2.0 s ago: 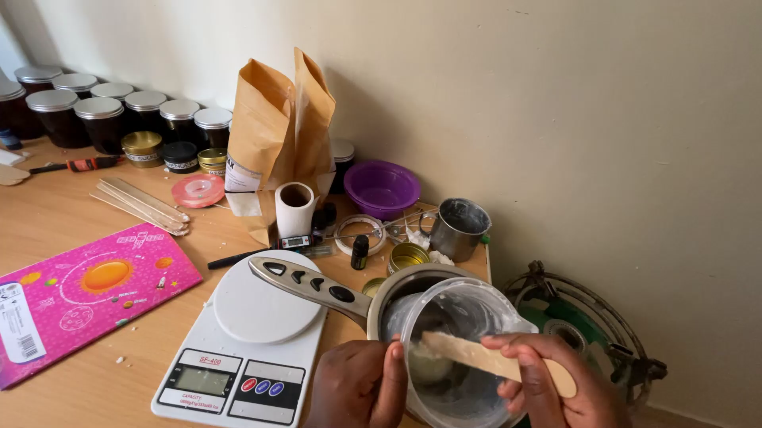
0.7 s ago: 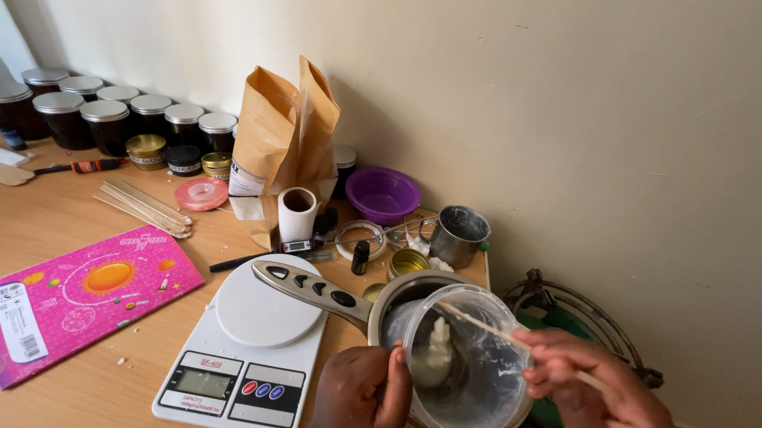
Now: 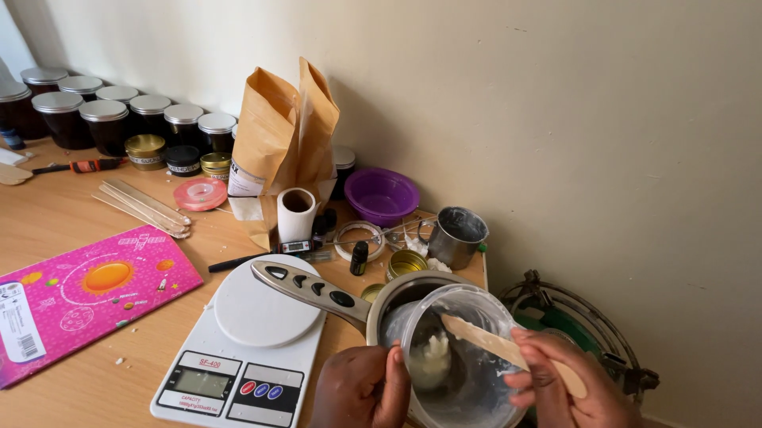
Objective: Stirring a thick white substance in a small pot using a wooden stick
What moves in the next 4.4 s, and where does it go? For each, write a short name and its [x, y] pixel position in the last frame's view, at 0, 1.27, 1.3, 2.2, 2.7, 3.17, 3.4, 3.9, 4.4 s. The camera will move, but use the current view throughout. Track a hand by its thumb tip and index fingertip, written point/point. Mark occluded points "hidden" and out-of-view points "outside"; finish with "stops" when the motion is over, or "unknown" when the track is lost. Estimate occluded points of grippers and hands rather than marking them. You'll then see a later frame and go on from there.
flat wooden stirring stick: [512, 353] [474, 376] [476, 379] [510, 317] [458, 283] [490, 325] [533, 347] [494, 327] [518, 336]
left hand: [400, 352]/[378, 393] [394, 347]/[371, 389] [395, 347]/[370, 388] [393, 341]/[370, 389] [389, 334]/[365, 384] [386, 341]/[368, 387] [388, 346]/[370, 386] [384, 335]/[363, 382] [384, 340]/[367, 388]
right hand: [536, 354]/[520, 339] [489, 388]/[479, 390] [491, 389]/[481, 389] [539, 300]/[530, 297] [477, 285]/[462, 270] [520, 346]/[502, 336] [568, 347]/[554, 338] [534, 328]/[513, 319] [551, 355]/[531, 338]

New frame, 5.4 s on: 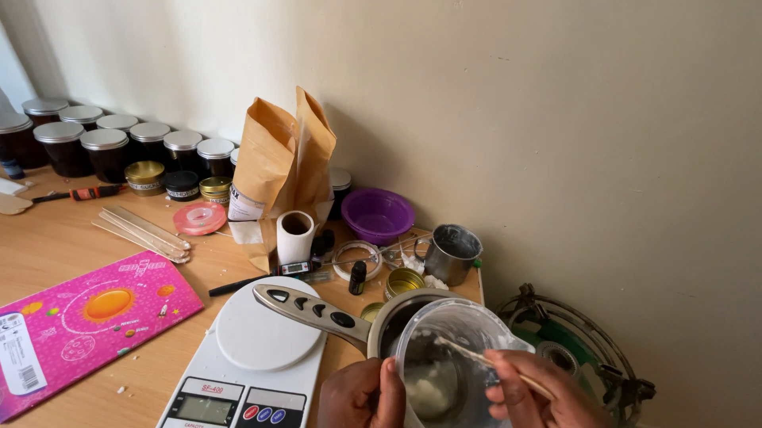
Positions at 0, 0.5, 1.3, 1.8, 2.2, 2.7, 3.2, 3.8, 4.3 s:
flat wooden stirring stick: [495, 366] [475, 401] [502, 360] [484, 384] [506, 382] [477, 382] [487, 398] [485, 406] [507, 368]
right hand: [500, 373]/[485, 360] [480, 397]/[463, 378] [531, 362]/[511, 352] [506, 421]/[480, 386] outside/[508, 388] [498, 373]/[477, 365] [510, 411]/[484, 402] [502, 415]/[485, 406] [512, 394]/[519, 368]

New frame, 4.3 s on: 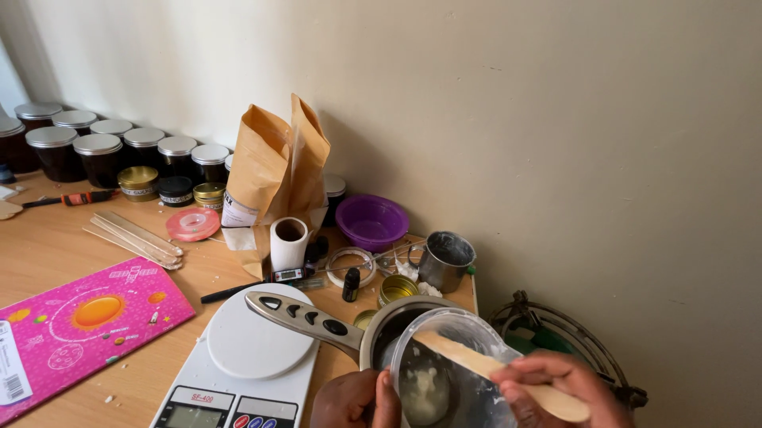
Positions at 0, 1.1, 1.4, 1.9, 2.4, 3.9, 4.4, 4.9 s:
clear plastic measuring jug: [452, 373] [451, 363] [448, 359] [454, 361] [452, 363] [458, 362] [455, 372] [452, 387]
flat wooden stirring stick: [500, 373] [492, 333] [460, 312] [436, 305] [457, 332] hidden [501, 396] [494, 398]
left hand: [388, 372]/[374, 415] [386, 360]/[365, 410] [383, 353]/[362, 400] [388, 355]/[362, 402] [385, 361]/[369, 404] [396, 375]/[399, 390] [411, 388]/[400, 388] [409, 392]/[395, 410]
right hand: [505, 399]/[513, 374] [513, 307]/[502, 312] [473, 288]/[462, 295] [443, 296]/[430, 300] [471, 334]/[458, 329] unknown

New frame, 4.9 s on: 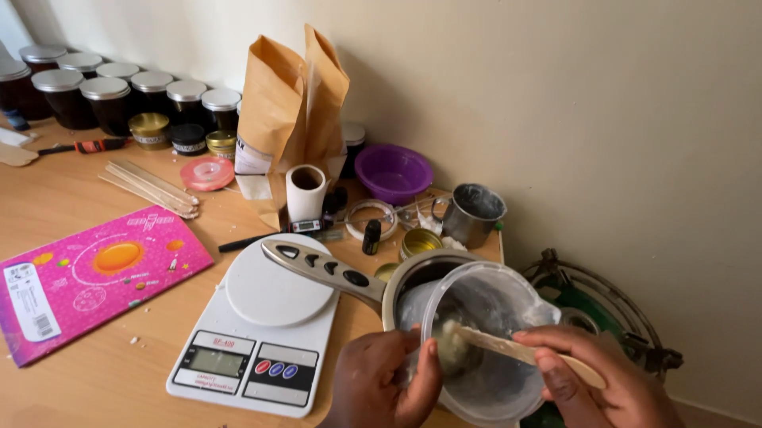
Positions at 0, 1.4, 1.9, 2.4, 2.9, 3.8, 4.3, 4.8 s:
flat wooden stirring stick: [527, 354] [553, 360] [515, 384] [514, 358] [507, 378] [529, 353] [542, 379] [608, 384]
left hand: [435, 344]/[420, 362] [434, 354]/[428, 354] [433, 350]/[427, 367] [429, 344]/[414, 376] [431, 347]/[416, 376] [429, 344]/[407, 381] [418, 340]/[396, 379] [420, 340]/[395, 380]
right hand: [544, 355]/[524, 336] [580, 354]/[550, 343] [523, 388]/[501, 362] [517, 389]/[499, 369] [527, 374]/[504, 361] [549, 376]/[523, 356] [571, 390]/[539, 374] [624, 395]/[594, 386]

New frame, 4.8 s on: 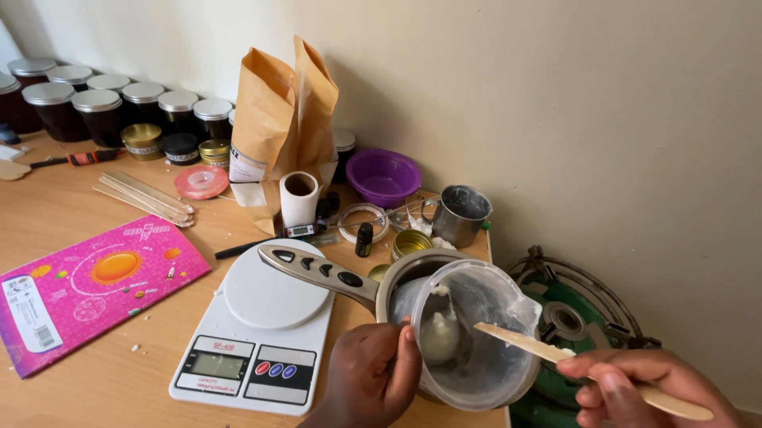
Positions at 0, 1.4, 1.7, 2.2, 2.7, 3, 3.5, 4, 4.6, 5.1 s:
flat wooden stirring stick: [588, 369] [495, 340] [508, 362] [496, 359] [555, 367] [537, 370] [515, 358] [507, 366] [508, 347] [490, 369]
right hand: [602, 377]/[576, 371] [523, 345]/[495, 337] [524, 361]/[533, 354] [515, 367]/[518, 350] [579, 364]/[590, 348] [558, 365]/[567, 353] [518, 363]/[526, 357] [512, 365]/[519, 356] [523, 351]/[529, 341] [492, 364]/[490, 357]

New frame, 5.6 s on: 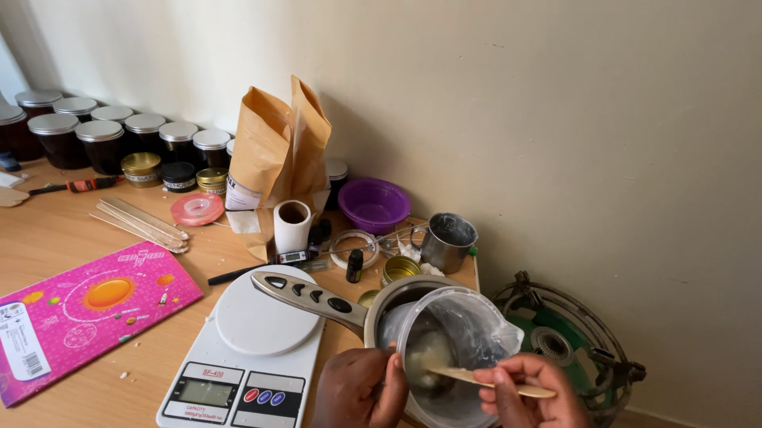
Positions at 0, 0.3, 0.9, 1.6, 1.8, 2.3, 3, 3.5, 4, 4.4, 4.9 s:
clear plastic measuring jug: [456, 357] [457, 355] [455, 357] [438, 342] [439, 346] [436, 347] [446, 352] stops
flat wooden stirring stick: [491, 380] [505, 368] [476, 374] [497, 364] [491, 358] [462, 335] [459, 347] [474, 342] [473, 346] [470, 344] [479, 344]
left hand: [399, 357]/[376, 391] [398, 355]/[374, 391] [399, 355]/[377, 389] [388, 331]/[368, 364] [391, 333]/[360, 365] [394, 332]/[363, 361] [407, 351]/[375, 369] [399, 344]/[373, 370] stops
right hand: [495, 372]/[494, 371] [515, 374]/[514, 371] [497, 370]/[477, 368] [508, 417]/[495, 354] [516, 364]/[503, 343] [485, 318]/[473, 316] [478, 347]/[462, 337] [490, 355]/[474, 333] [485, 361]/[470, 336] [484, 354]/[468, 335] [495, 352]/[481, 331]

